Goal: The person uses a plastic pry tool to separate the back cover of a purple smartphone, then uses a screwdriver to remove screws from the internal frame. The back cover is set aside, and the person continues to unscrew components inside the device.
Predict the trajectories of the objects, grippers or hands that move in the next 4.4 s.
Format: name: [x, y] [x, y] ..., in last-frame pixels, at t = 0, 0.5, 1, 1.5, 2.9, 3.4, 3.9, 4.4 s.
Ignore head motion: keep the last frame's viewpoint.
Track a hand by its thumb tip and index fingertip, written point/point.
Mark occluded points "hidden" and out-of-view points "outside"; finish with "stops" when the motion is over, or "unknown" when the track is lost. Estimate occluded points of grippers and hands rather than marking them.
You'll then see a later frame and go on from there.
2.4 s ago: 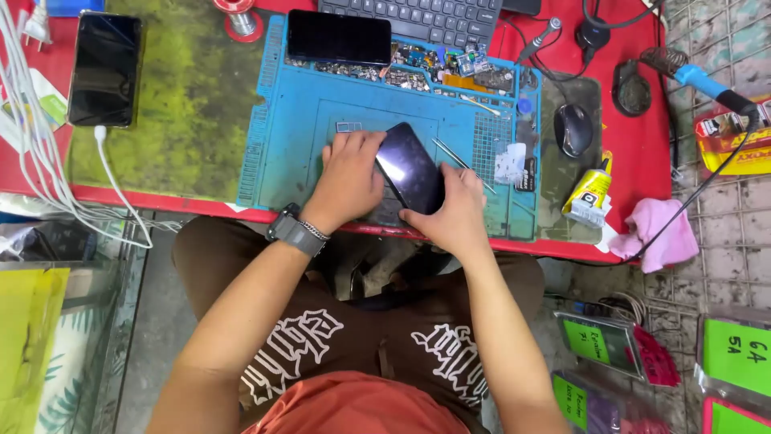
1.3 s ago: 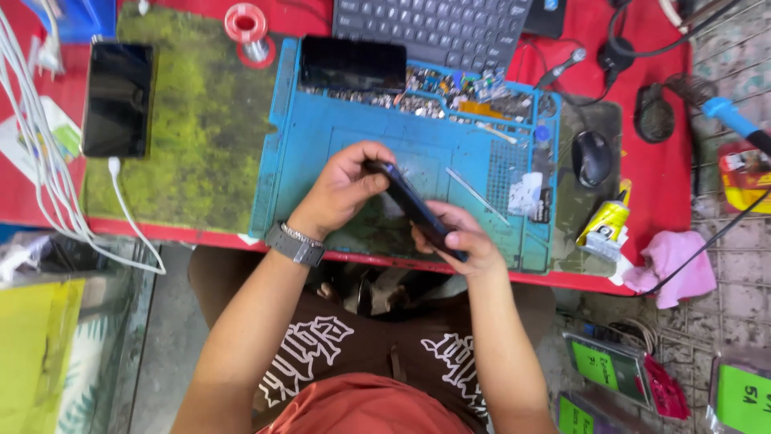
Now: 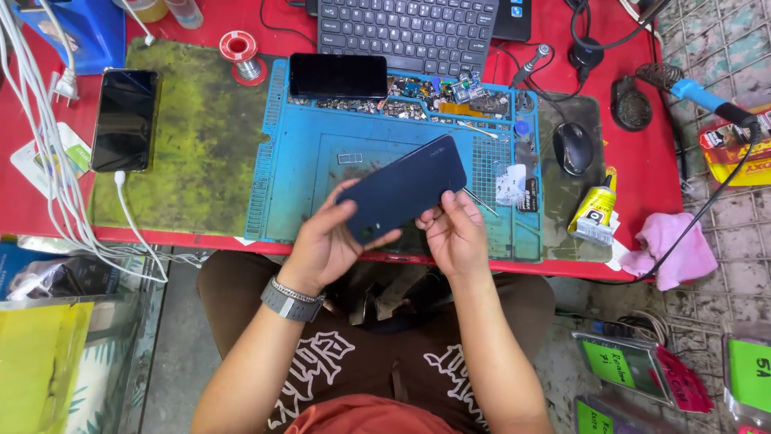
dark purple smartphone: [401, 189] [393, 242] [372, 160] [362, 161] [369, 162] [367, 163] [359, 164] [366, 164]
left hand: [350, 199]/[362, 182] [366, 257]/[404, 224] [391, 185]/[367, 137] [387, 170]/[352, 146] [399, 186]/[358, 152] [398, 183]/[359, 154] [393, 185]/[355, 159] [395, 188]/[363, 160]
right hand: [449, 195]/[446, 206] [444, 194]/[427, 218] [405, 214]/[403, 206] [397, 214]/[398, 206] [399, 215]/[400, 213] [399, 213]/[401, 213] [396, 207]/[396, 208] [398, 196]/[397, 199]

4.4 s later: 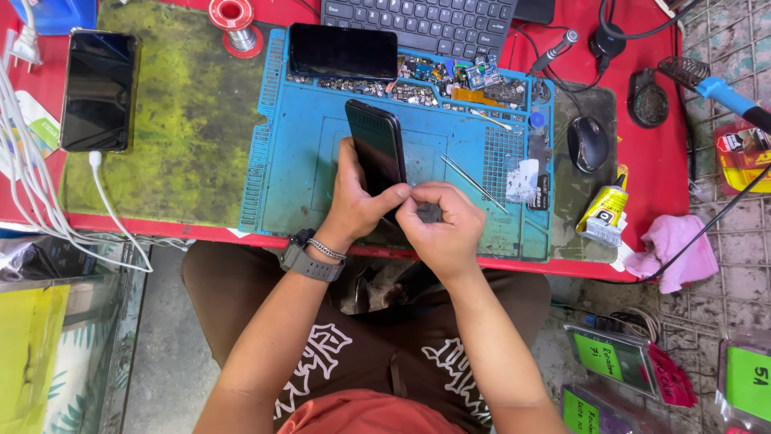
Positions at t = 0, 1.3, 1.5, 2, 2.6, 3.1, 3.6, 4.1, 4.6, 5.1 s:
dark purple smartphone: [378, 157] [412, 190] [410, 190] [407, 195] [407, 200] [368, 187] [374, 181] [372, 183] stops
small blue plastic pry pick: [537, 119] [537, 119] [537, 119] [537, 119] [537, 119] [536, 117] [517, 130] [470, 169] [469, 193] [458, 196]
left hand: [409, 184]/[373, 150] [416, 173]/[410, 162] [417, 177]/[413, 165] [432, 214]/[422, 182] [432, 211]/[421, 187] [364, 162]/[335, 151] [380, 161]/[345, 144] [378, 163]/[342, 147] [383, 168]/[347, 148] [385, 170]/[350, 152]
right hand: [413, 194]/[411, 197] [424, 192]/[429, 200] [431, 186]/[438, 193] [438, 204]/[439, 203] [435, 210]/[435, 202] [528, 114]/[548, 102] [520, 135]/[520, 124] [478, 174]/[471, 161] [477, 199]/[476, 186] [452, 208]/[455, 184]

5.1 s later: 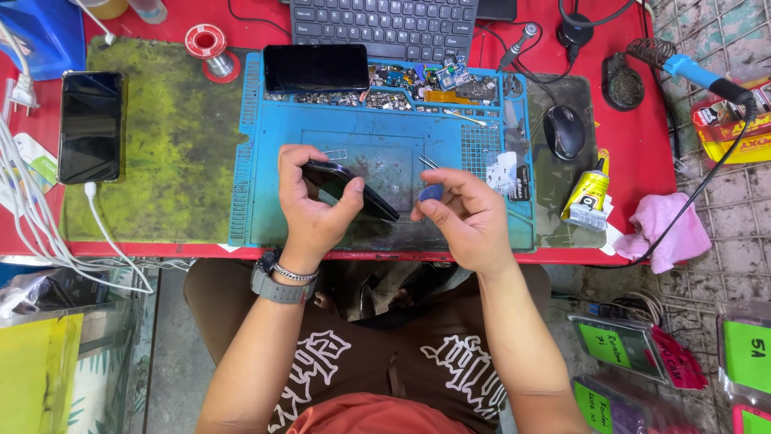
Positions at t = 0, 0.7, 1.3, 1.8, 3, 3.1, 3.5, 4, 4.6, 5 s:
dark purple smartphone: [349, 190] [350, 190] [351, 190] [351, 191] [336, 186] [335, 186] [343, 185] [349, 179] [374, 183] [385, 182]
small blue plastic pry pick: [431, 193] [444, 180] [439, 195] [431, 192] [400, 205] [401, 205] [399, 204] [398, 200] [411, 182] [434, 173]
left hand: [356, 174]/[322, 159] [356, 174]/[322, 160] [359, 173]/[323, 159] [359, 174]/[323, 158] [321, 163]/[289, 154] [322, 165]/[290, 157] [342, 166]/[307, 157] [356, 162]/[317, 154] [382, 172]/[365, 166] [398, 177]/[383, 170]
right hand: [426, 204]/[427, 181] [447, 183]/[427, 170] [426, 200]/[435, 190] [435, 190]/[431, 187] [399, 213]/[407, 185] [392, 211]/[398, 200] [396, 206]/[393, 202] [398, 203]/[396, 199] [402, 185]/[401, 182] [414, 177]/[411, 172]

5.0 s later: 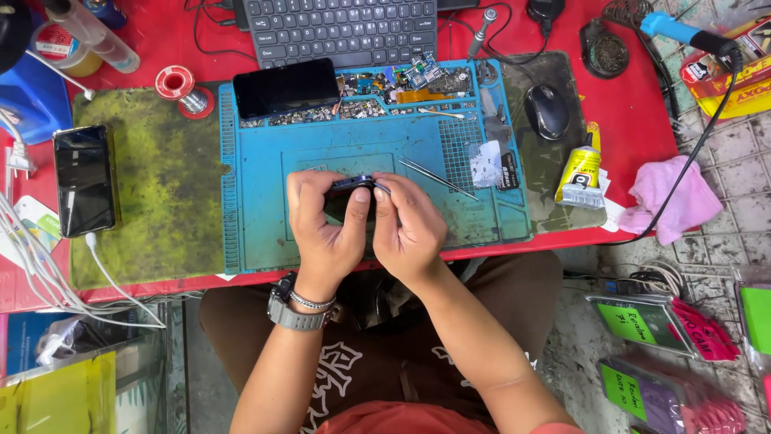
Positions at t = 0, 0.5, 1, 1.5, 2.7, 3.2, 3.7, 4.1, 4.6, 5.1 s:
dark purple smartphone: [351, 197] [352, 200] [355, 207] [363, 209] [418, 204] [423, 204] [427, 199] [430, 196] [369, 183] [353, 185]
small blue plastic pry pick: [381, 187] [379, 191] [392, 199] [396, 197] [424, 206] [414, 203] [412, 195] [434, 178] [423, 167] [412, 176]
left hand: [363, 190]/[348, 185] [362, 189]/[350, 179] [382, 203]/[370, 200] [388, 197]/[379, 201] [430, 210]/[429, 198] [433, 214]/[439, 188] [424, 207]/[422, 201] [416, 215]/[412, 199] [348, 190]/[334, 166] [342, 186]/[329, 167]
right hand: [378, 187]/[375, 182] [376, 189]/[371, 186] [393, 199]/[393, 192] [399, 195]/[396, 190] [423, 198]/[422, 194] [429, 205]/[418, 194] [439, 185]/[420, 185] [449, 169]/[437, 176] [423, 167]/[419, 166] [414, 176]/[407, 174]

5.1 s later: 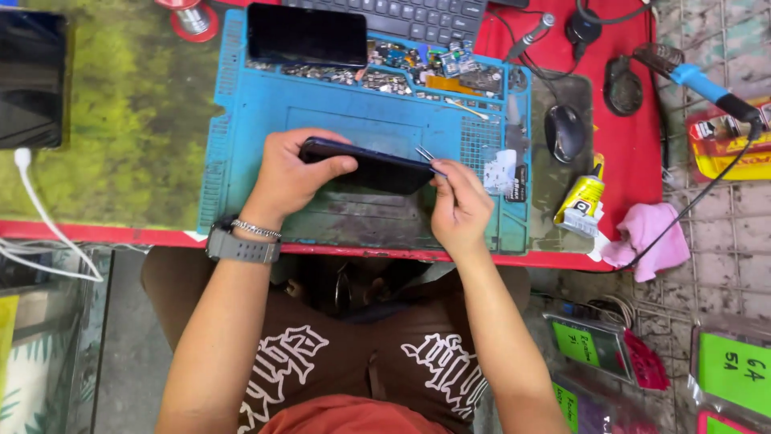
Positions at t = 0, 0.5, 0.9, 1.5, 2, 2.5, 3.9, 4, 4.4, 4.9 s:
dark purple smartphone: [367, 166] [372, 170] [369, 172] [351, 174] [333, 179] [361, 169] [397, 177] [396, 175] [424, 177] [428, 185]
small blue plastic pry pick: [436, 171] [444, 174] [433, 166] [380, 170] [335, 177] [403, 165] [431, 174] [439, 179] [448, 185] [440, 185]
left hand: [356, 165]/[346, 141] [360, 176]/[354, 156] [361, 175]/[353, 160] [357, 177]/[353, 165] [346, 187]/[338, 187] [382, 171]/[391, 150] [424, 179]/[429, 161] [420, 178]/[419, 154] [442, 187]/[451, 173] [441, 190]/[447, 181]
right hand: [438, 172]/[431, 167] [445, 173]/[438, 169] [433, 165]/[429, 163] [375, 167]/[371, 161] [330, 174]/[325, 167] [399, 165]/[398, 159] [436, 176]/[430, 167] [438, 177]/[432, 168] [450, 174]/[446, 171] [441, 179]/[440, 175]

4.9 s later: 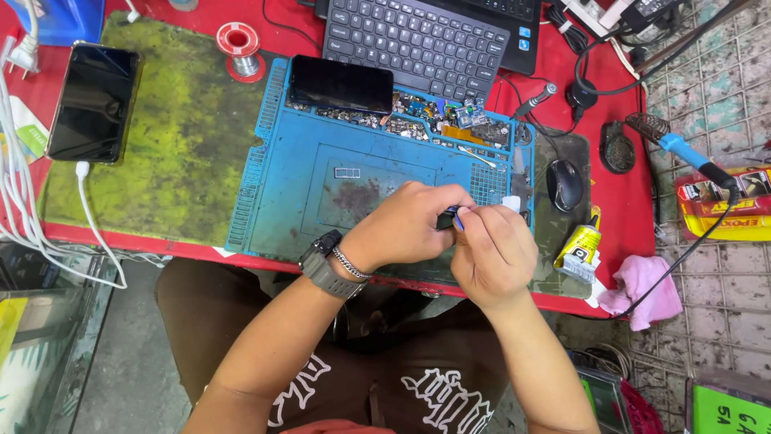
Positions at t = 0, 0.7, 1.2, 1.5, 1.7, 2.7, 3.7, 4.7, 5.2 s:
dark purple smartphone: [447, 219] [441, 222] [455, 219] [456, 219] [451, 220] [369, 177] [408, 193] [404, 195] [411, 200]
small blue plastic pry pick: [458, 221] hidden hidden hidden hidden hidden [476, 203] stops
left hand: [458, 225]/[464, 218] [451, 232]/[454, 219] [443, 233]/[441, 217] [449, 233]/[444, 221] [447, 234]/[444, 221] [378, 178]/[361, 156] [409, 202]/[411, 173] [416, 220]/[399, 159] [416, 229]/[403, 164]
right hand: [460, 216]/[459, 211] [469, 218]/[449, 213] [482, 212]/[475, 212] [495, 226]/[479, 220] [477, 232]/[460, 220] [438, 220]/[446, 204] [412, 254]/[421, 210] [416, 262]/[417, 215] [416, 265]/[422, 220]

